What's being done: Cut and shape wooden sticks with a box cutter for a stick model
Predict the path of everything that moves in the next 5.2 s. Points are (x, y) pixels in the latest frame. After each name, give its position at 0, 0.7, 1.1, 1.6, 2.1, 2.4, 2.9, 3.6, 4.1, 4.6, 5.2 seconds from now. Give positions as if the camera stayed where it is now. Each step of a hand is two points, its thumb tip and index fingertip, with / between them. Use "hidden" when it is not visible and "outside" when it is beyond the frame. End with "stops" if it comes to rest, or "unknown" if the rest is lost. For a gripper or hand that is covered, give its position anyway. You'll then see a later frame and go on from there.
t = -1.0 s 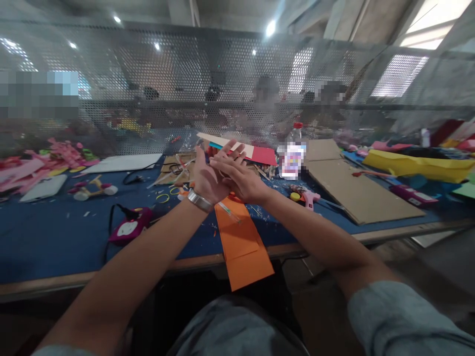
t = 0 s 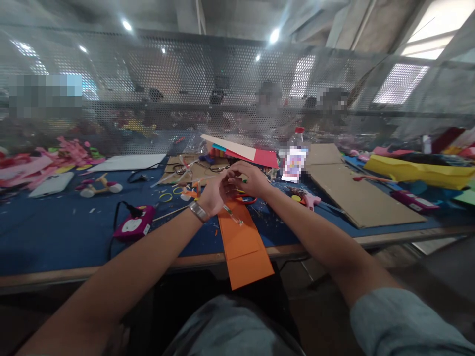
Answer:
left hand: (228, 169)/(235, 173) (228, 170)/(234, 170) (228, 170)/(233, 175) (227, 169)/(229, 169) (231, 173)/(230, 169) (230, 173)/(232, 166) (231, 174)/(232, 166) (233, 175)/(234, 168) (233, 176)/(235, 169) (235, 177)/(237, 169) (240, 182)/(235, 161)
right hand: (229, 180)/(227, 175) (228, 180)/(227, 174) (230, 179)/(226, 175) (229, 175)/(229, 171) (229, 173)/(230, 171) (229, 174)/(231, 171) (228, 175)/(231, 168) (229, 175)/(231, 168) (230, 174)/(231, 168) (231, 172)/(231, 170) (233, 169)/(232, 169)

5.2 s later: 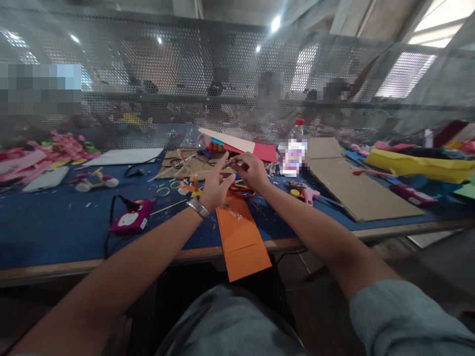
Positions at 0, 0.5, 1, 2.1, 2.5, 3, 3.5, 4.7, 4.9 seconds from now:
left hand: (237, 176)/(233, 154) (227, 162)/(234, 166) (229, 164)/(232, 165) (225, 161)/(231, 164) (228, 164)/(232, 165) (229, 166)/(232, 166) (229, 166)/(231, 165) (227, 160)/(235, 167) (231, 162)/(237, 170)
right hand: (230, 163)/(229, 162) (229, 166)/(228, 166) (225, 171)/(225, 160) (225, 174)/(223, 164) (224, 175)/(223, 165) (225, 176)/(221, 165) (225, 176)/(220, 165) stops

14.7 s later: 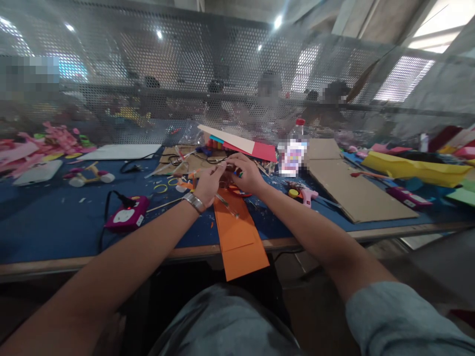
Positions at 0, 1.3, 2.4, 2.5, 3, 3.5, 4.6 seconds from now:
right hand: (226, 173)/(222, 166) (224, 170)/(224, 167) (226, 172)/(223, 167) (227, 172)/(224, 167) (224, 174)/(218, 158) (220, 182)/(217, 168) (220, 179)/(220, 168)

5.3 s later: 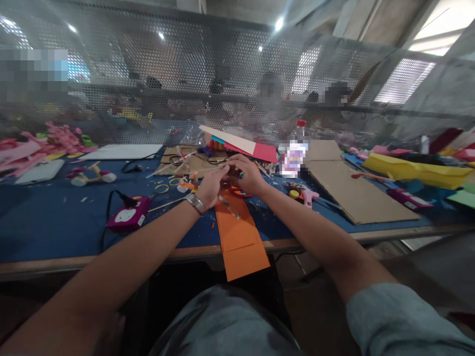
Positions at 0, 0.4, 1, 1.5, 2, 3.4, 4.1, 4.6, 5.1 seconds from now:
left hand: (229, 164)/(233, 169) (226, 162)/(231, 168) (232, 162)/(237, 170) (230, 163)/(237, 167) (233, 164)/(237, 172) (229, 165)/(229, 165) (248, 223)/(247, 217) (192, 192)/(193, 169) (195, 191)/(195, 184)
right hand: (222, 178)/(221, 167) (223, 178)/(222, 167) (224, 179)/(219, 161) (223, 178)/(220, 164) (223, 178)/(219, 165) (229, 166)/(226, 158) (229, 168)/(226, 162) (225, 171)/(226, 168) (220, 180)/(217, 172)

